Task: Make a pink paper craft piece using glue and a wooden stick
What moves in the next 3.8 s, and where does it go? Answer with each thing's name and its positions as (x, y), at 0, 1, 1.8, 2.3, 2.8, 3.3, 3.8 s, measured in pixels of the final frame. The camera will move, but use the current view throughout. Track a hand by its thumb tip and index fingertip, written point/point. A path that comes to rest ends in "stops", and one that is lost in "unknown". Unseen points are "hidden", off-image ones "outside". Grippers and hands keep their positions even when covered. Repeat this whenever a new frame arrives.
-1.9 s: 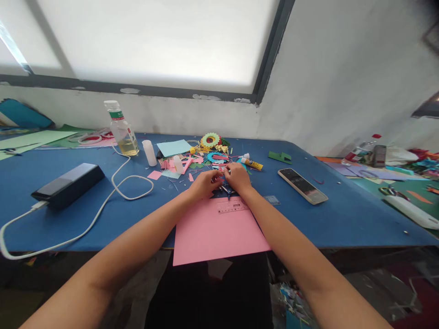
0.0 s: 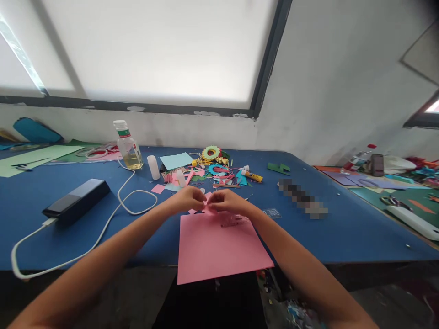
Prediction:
small pink paper square: (208, 209) (205, 220) (205, 219) (206, 219) (206, 218) (206, 219) (205, 215)
left hand: (209, 203)/(207, 203) (198, 217)/(203, 221) (197, 216)/(198, 224) (198, 222)/(195, 225) (197, 222)/(199, 223) (197, 220)/(199, 225) (198, 212)/(198, 217)
right hand: (207, 207)/(206, 206) (211, 216)/(205, 218) (213, 215)/(207, 220) (212, 215)/(207, 220) (212, 214)/(207, 220) (211, 214)/(204, 217) (212, 210)/(209, 214)

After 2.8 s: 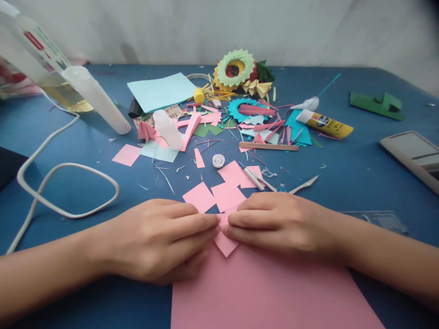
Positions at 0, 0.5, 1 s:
left hand: (203, 248)/(209, 245) (205, 245)/(208, 245) (205, 227)/(205, 234)
right hand: (243, 235)/(226, 233) (239, 232)/(219, 226) (243, 223)/(234, 227)

